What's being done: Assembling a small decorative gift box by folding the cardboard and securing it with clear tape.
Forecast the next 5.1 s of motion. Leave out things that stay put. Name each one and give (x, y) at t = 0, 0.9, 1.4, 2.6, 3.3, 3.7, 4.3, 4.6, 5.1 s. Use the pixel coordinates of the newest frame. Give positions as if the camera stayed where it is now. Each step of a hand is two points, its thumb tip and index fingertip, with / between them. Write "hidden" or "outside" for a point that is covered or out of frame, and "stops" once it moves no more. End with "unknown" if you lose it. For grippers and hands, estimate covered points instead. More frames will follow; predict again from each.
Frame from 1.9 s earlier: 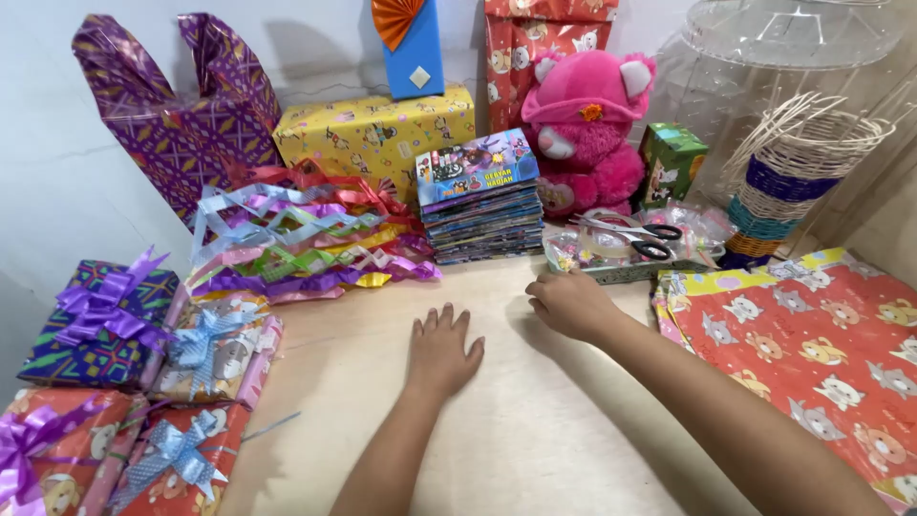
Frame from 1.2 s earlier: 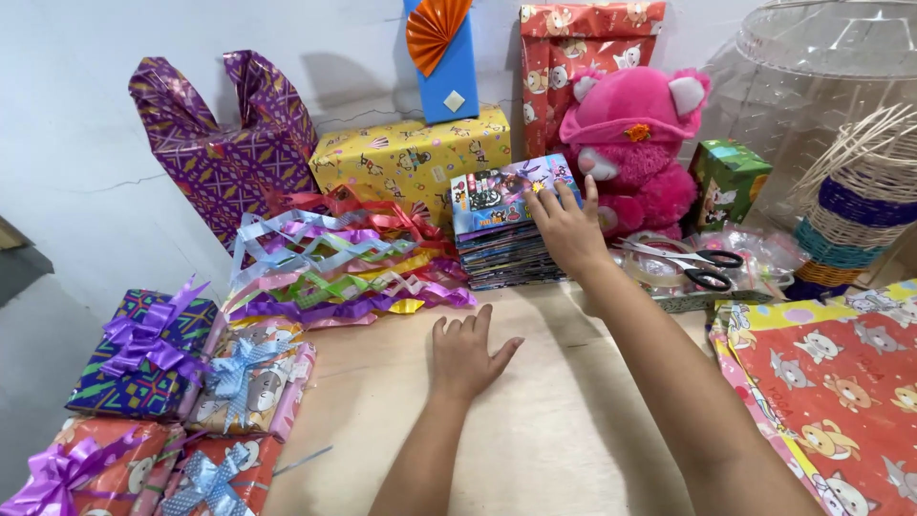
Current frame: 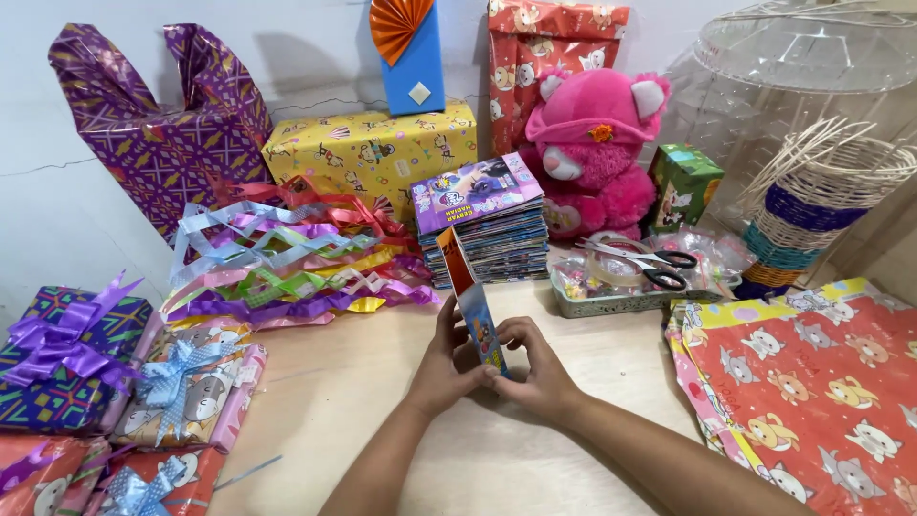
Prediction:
blue cartoon-printed cardboard gift box: (471, 304) (478, 309) (475, 310) (488, 312) stops
left hand: (505, 375)/(453, 294) (438, 326)/(423, 286) (457, 335)/(430, 294) (455, 334)/(448, 304) (463, 334)/(432, 298) (470, 317)/(446, 262) (465, 311)/(468, 298) (467, 314)/(466, 296) (468, 321)/(467, 303)
right hand: (485, 376)/(502, 342) (534, 341)/(512, 301) (529, 341)/(517, 308) (506, 335)/(526, 293) (512, 336)/(513, 301) (515, 342)/(509, 307) (507, 344)/(517, 295) (516, 321)/(526, 270) (517, 304)/(503, 265)

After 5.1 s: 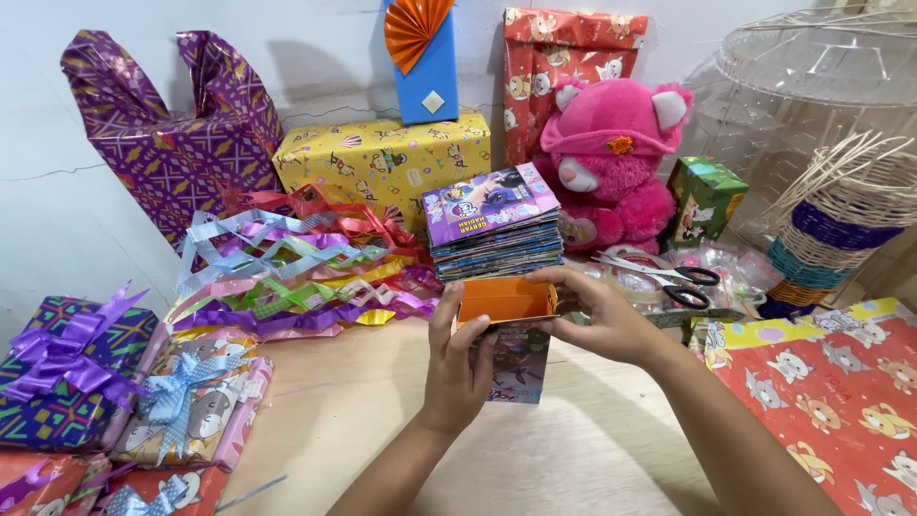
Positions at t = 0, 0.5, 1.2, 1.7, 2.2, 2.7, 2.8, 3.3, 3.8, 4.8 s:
blue cartoon-printed cardboard gift box: (510, 337) (511, 335) (504, 341) (509, 347) (508, 346) (457, 324) (446, 322) (441, 322) (417, 315) (407, 314)
black-handled scissors: (666, 278) (666, 278) (666, 278) (666, 278) (666, 278) (666, 278) (666, 278) (666, 278) (666, 278) (646, 274)
left hand: (488, 338)/(489, 320) (501, 345)/(488, 325) (474, 317)/(460, 284) (475, 324)/(474, 302) (482, 336)/(453, 299) (428, 311)/(397, 268) (421, 310)/(389, 263) (437, 346)/(421, 294) (416, 342)/(404, 299) (354, 299)/(305, 245)
right hand: (540, 322)/(526, 281) (542, 321)/(527, 275) (544, 321)/(534, 283) (546, 315)/(529, 290) (549, 316)/(534, 286) (507, 344)/(505, 286) (495, 353)/(493, 303) (487, 365)/(478, 317) (598, 300)/(594, 271) (618, 296)/(627, 263)

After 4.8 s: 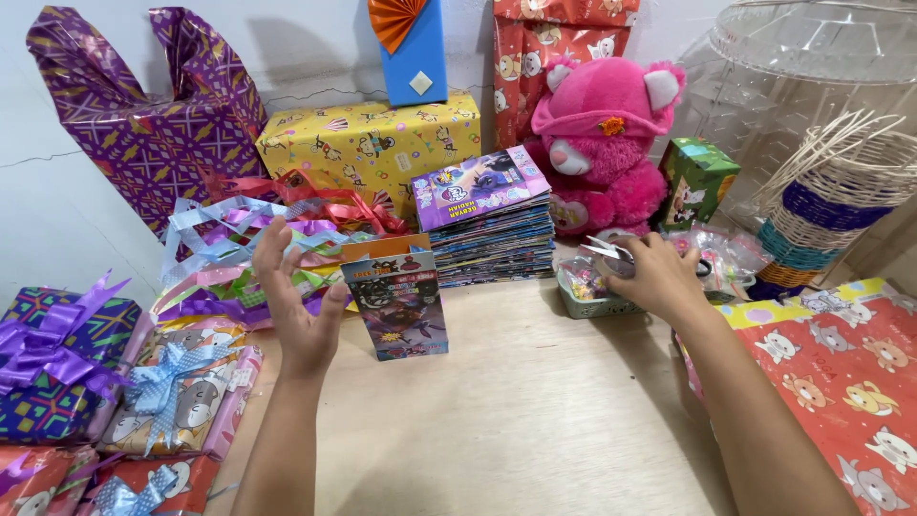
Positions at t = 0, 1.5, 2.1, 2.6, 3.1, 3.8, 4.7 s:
black-handled scissors: (638, 258) (513, 342) (535, 362) (535, 368) (543, 329) (546, 342) (543, 333)
roll of clear tape: (619, 262) (507, 347) (511, 351) (511, 351) (511, 349) (513, 327) (505, 359)
left hand: (340, 286)/(288, 231) (502, 366)/(499, 329) (483, 331)/(483, 337) (474, 324)/(481, 333) (478, 349)/(481, 347) (476, 356)/(485, 348) (517, 403)/(498, 319)
right hand: (609, 280)/(619, 248) (524, 362)/(499, 333) (552, 321)/(532, 334) (580, 394)/(523, 365) (544, 368)/(538, 328) (527, 360)/(536, 339) (521, 378)/(527, 346)

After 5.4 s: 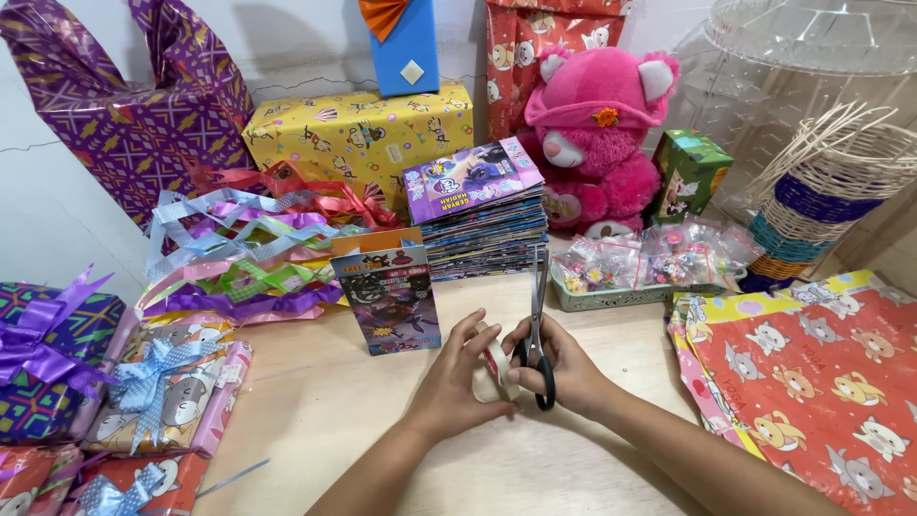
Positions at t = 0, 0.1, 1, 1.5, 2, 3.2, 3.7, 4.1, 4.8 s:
black-handled scissors: (536, 335) (536, 335) (541, 329) (539, 329) (544, 331) (518, 366) (517, 374) (535, 337) (536, 347)
roll of clear tape: (496, 371) (496, 371) (500, 368) (500, 369) (495, 369) (491, 374) (487, 368) (490, 360) (498, 344)
left hand: (515, 407)/(499, 327) (515, 404)/(496, 326) (520, 389)/(493, 334) (525, 390)/(492, 338) (514, 390)/(492, 341) (516, 390)/(492, 333) (503, 389)/(488, 329) (519, 391)/(487, 321) (503, 366)/(499, 350)
right hand: (509, 373)/(517, 341) (511, 372)/(518, 340) (519, 368)/(520, 338) (519, 365)/(519, 340) (525, 375)/(527, 343) (525, 380)/(503, 358) (515, 382)/(499, 359) (514, 373)/(509, 334) (501, 373)/(511, 344)

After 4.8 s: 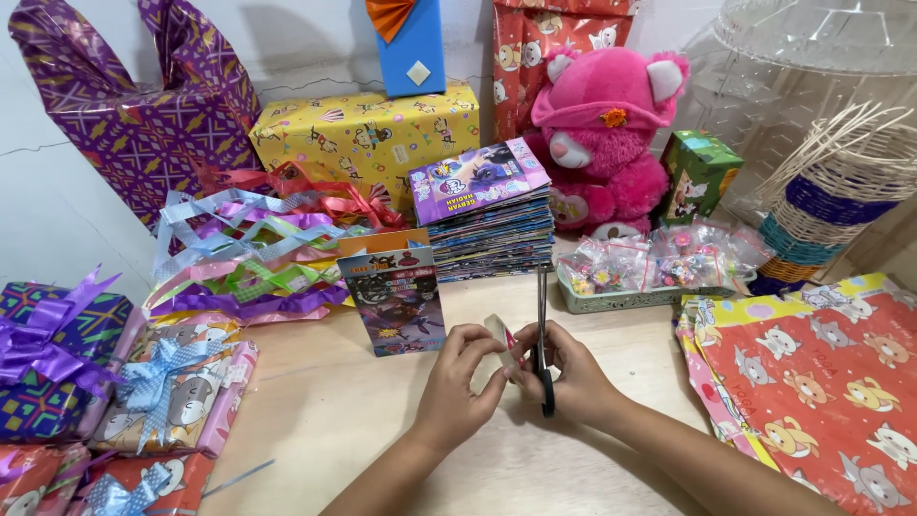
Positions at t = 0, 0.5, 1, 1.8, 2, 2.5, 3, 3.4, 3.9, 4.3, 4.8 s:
black-handled scissors: (543, 348) (540, 350) (541, 349) (522, 364) (529, 357) (536, 347) (541, 344) stops
roll of clear tape: (504, 345) (505, 346) (506, 348) (503, 365) (502, 363) (502, 383) (500, 380) (503, 379) stops
left hand: (509, 367)/(506, 351) (508, 370)/(507, 360) (507, 369)/(505, 347) (486, 374)/(483, 373) (486, 362)/(490, 362) (527, 410)/(505, 339) (525, 408)/(509, 353) (526, 404)/(510, 360) (523, 404)/(510, 356) (523, 410)/(517, 359) (527, 409)/(504, 330)
right hand: (508, 374)/(517, 346) (507, 375)/(517, 351) (511, 377)/(519, 349) (511, 397)/(506, 367) (508, 389)/(510, 359) (519, 390)/(514, 347) (521, 385)/(517, 349) (526, 396)/(525, 357) (524, 390)/(527, 356) (527, 395)/(530, 361) (515, 387)/(520, 350)

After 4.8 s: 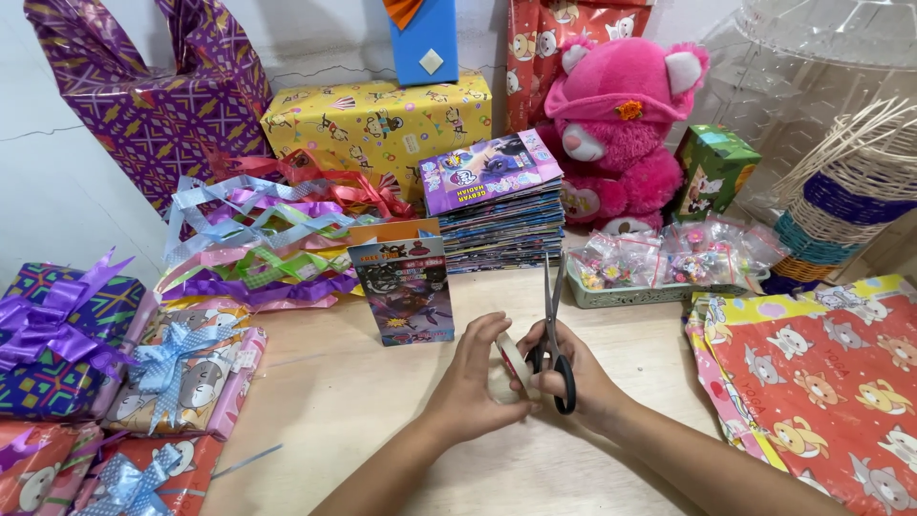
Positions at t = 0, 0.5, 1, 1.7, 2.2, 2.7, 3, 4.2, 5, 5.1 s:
roll of clear tape: (513, 367) (520, 343) stops
left hand: (534, 402)/(513, 323) (510, 361)/(508, 357) (508, 359)/(506, 363) (510, 356)/(503, 353) (509, 356)/(507, 359) (503, 360)/(502, 364) (512, 361)/(508, 352) (511, 365)/(516, 364) (509, 357)/(507, 362) (507, 360)/(508, 362)

